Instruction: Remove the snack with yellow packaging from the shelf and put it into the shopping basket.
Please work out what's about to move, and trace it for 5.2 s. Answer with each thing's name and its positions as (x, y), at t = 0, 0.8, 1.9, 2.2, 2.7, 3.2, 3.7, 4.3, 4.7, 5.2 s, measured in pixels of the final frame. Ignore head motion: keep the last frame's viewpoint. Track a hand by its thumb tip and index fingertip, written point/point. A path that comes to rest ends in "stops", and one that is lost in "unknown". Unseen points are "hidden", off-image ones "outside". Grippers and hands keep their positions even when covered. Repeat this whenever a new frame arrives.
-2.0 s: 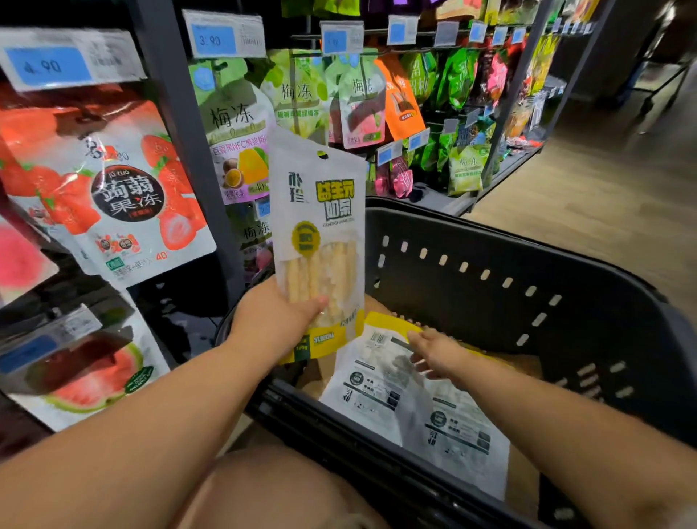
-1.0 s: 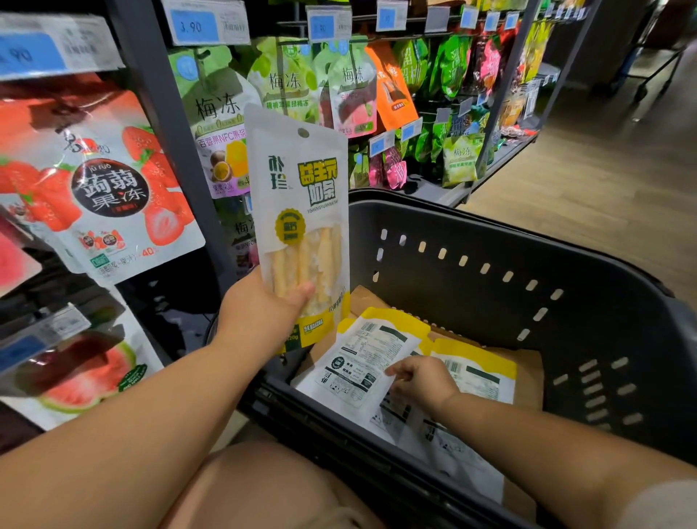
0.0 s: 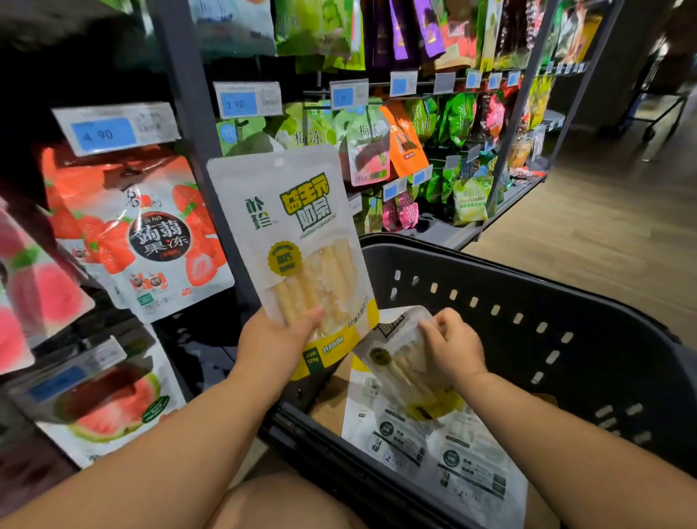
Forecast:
white and yellow milk stick pouch: (296, 256) outside hidden hidden hidden hidden hidden hidden hidden hidden
white and yellow milk stick pouch: (412, 365) (291, 201) hidden hidden hidden hidden hidden hidden hidden hidden
left hand: (319, 306)/(310, 298) (161, 266)/(140, 268) unknown
right hand: (423, 317)/(430, 330) (338, 160)/(342, 188) unknown

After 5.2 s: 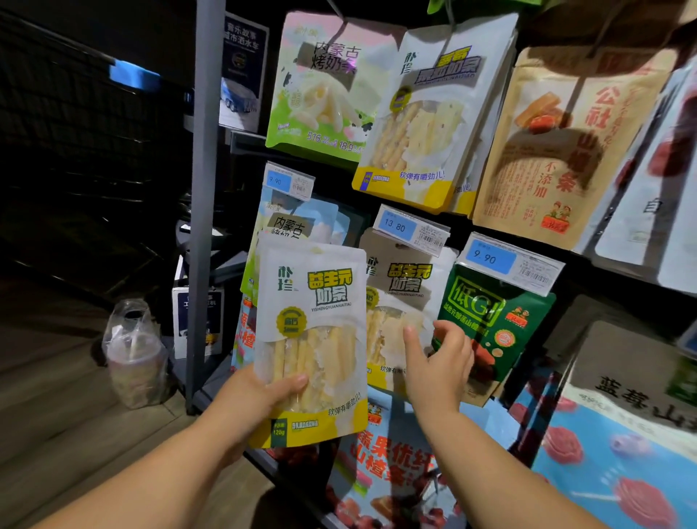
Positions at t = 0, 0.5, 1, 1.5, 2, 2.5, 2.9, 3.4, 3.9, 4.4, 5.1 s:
white and yellow milk stick pouch: (311, 341) (366, 346) (387, 325) (383, 326) (389, 316) (393, 305) (394, 302) (394, 304) (436, 319) hidden hidden
white and yellow milk stick pouch: (401, 311) (436, 288) hidden hidden hidden hidden hidden hidden hidden hidden hidden
left hand: (307, 381)/(303, 368) (362, 384)/(352, 367) (365, 351)/(355, 343) (363, 354)/(353, 346) (374, 346)/(358, 351) (379, 329)/(358, 338) (377, 323)/(356, 337) (391, 338)/(361, 341) (689, 504)/(672, 513) unknown
right hand: (409, 324)/(434, 323) (368, 386)/(367, 358) (386, 362)/(392, 337) (403, 342)/(395, 330) (404, 321)/(398, 338) (413, 318)/(422, 334) (414, 322)/(420, 336) (456, 341)/(450, 379) outside unknown

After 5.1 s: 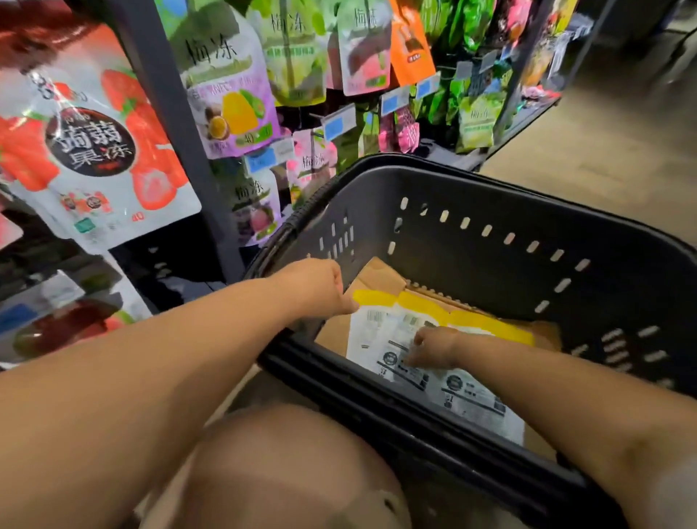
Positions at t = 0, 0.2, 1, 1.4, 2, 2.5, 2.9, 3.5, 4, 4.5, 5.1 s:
white and yellow milk stick pouch: (481, 382) (481, 382) (457, 385) (425, 363) (393, 348) (392, 343) (412, 325) (389, 237) (333, 214) (350, 234) (359, 238)
white and yellow milk stick pouch: (405, 349) (405, 349) (405, 349) (405, 349) (405, 349) (405, 349) (405, 349) (405, 349) (405, 349) (411, 361) (388, 350)
left hand: (359, 304)/(336, 298) (358, 317)/(335, 311) (358, 325)/(334, 322) (359, 325)/(335, 321) (361, 317)/(338, 315) (362, 312)/(338, 311) (363, 311)/(338, 310) (382, 280)/(360, 269) (340, 258)/(328, 242) (329, 266)/(320, 252) (331, 268)/(323, 254)
right hand: (406, 358)/(420, 352) (433, 350)/(446, 341) (475, 342)/(533, 341) (446, 328)/(457, 301) (397, 343)/(391, 329) (392, 329)/(401, 325) (407, 298)/(419, 307) (430, 200)/(418, 209) (422, 232)/(407, 250) (446, 344)/(443, 357) (424, 364)/(432, 364)

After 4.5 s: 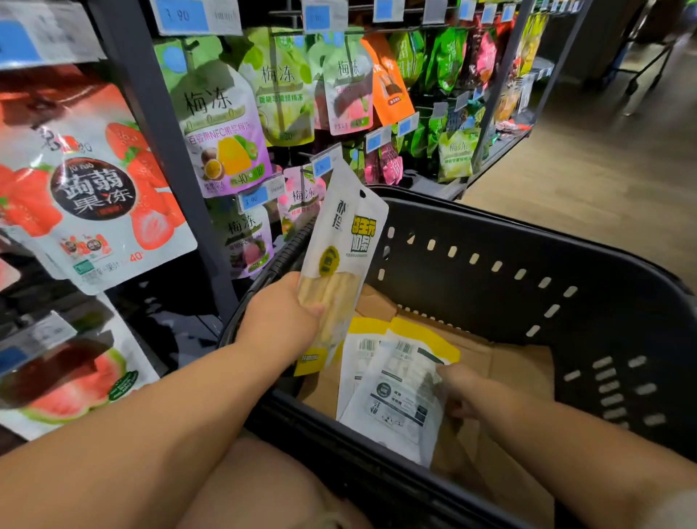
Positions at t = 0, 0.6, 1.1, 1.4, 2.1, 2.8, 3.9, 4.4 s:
white and yellow milk stick pouch: (338, 267) (345, 269) (344, 264) (344, 252) (336, 239) (310, 224) (286, 248) (277, 252)
white and yellow milk stick pouch: (403, 387) (380, 377) (381, 365) (371, 368) (386, 365) (408, 317) (372, 242) (346, 255)
left hand: (319, 296)/(309, 283) (321, 298)/(313, 285) (322, 297)/(314, 283) (321, 289)/(313, 275) (316, 282)/(306, 264) (301, 268)/(289, 243) (314, 258)/(312, 249) (325, 263)/(322, 249)
right hand: (437, 368)/(435, 381) (416, 389)/(424, 390) (412, 358)/(440, 331) (400, 355)/(395, 346) (392, 364)/(397, 356) (424, 306)/(438, 306) (416, 231)/(419, 251) (354, 268)/(370, 251)

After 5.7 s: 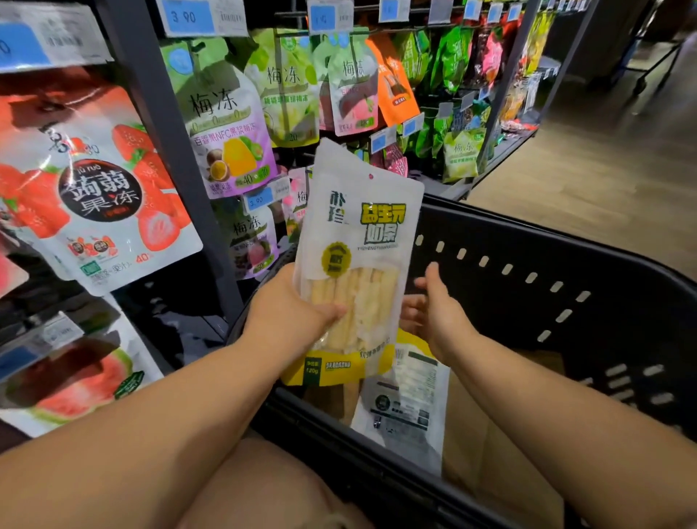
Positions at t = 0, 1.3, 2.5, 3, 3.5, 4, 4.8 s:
white and yellow milk stick pouch: (354, 265) (348, 241) (183, 189) outside hidden hidden hidden
white and yellow milk stick pouch: (405, 401) (408, 367) (419, 255) hidden hidden hidden hidden
left hand: (346, 302)/(320, 272) (328, 285)/(303, 252) (221, 231)/(173, 207) outside unknown
right hand: (424, 265)/(406, 285) (417, 350)/(415, 350) (425, 224)/(453, 240) outside/(316, 24) unknown

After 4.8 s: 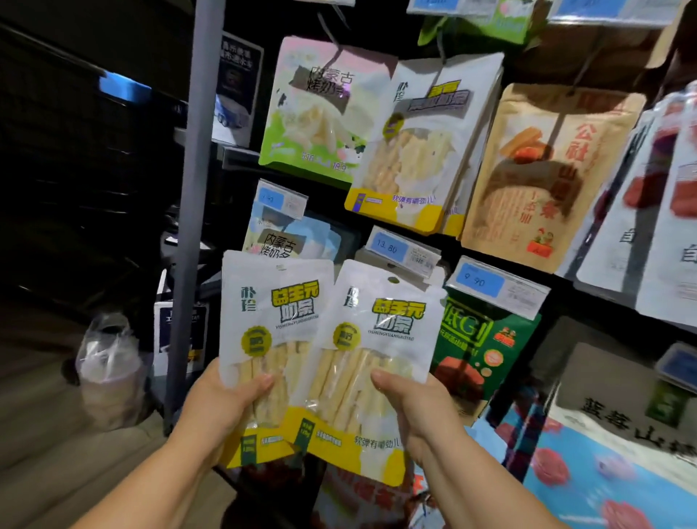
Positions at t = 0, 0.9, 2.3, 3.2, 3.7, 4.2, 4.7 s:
white and yellow milk stick pouch: hidden hidden (238, 344) (247, 358) (246, 353) (281, 361) (330, 364)
white and yellow milk stick pouch: (270, 351) (232, 342) (272, 363) (351, 346) (363, 334) (357, 335) (357, 335)
white and yellow milk stick pouch: (368, 369) (372, 344) (390, 320) hidden hidden hidden hidden
left hand: (277, 372)/(264, 355) (235, 360)/(220, 348) (282, 382)/(279, 359) (245, 369)/(239, 361) (251, 366)/(241, 359) (272, 374)/(273, 364) (313, 372)/(313, 362)
right hand: (368, 378)/(379, 356) (372, 355)/(383, 334) (300, 401)/(309, 373) (366, 373)/(378, 353) (381, 356)/(387, 357) (319, 382)/(328, 376) (330, 407)/(336, 385)

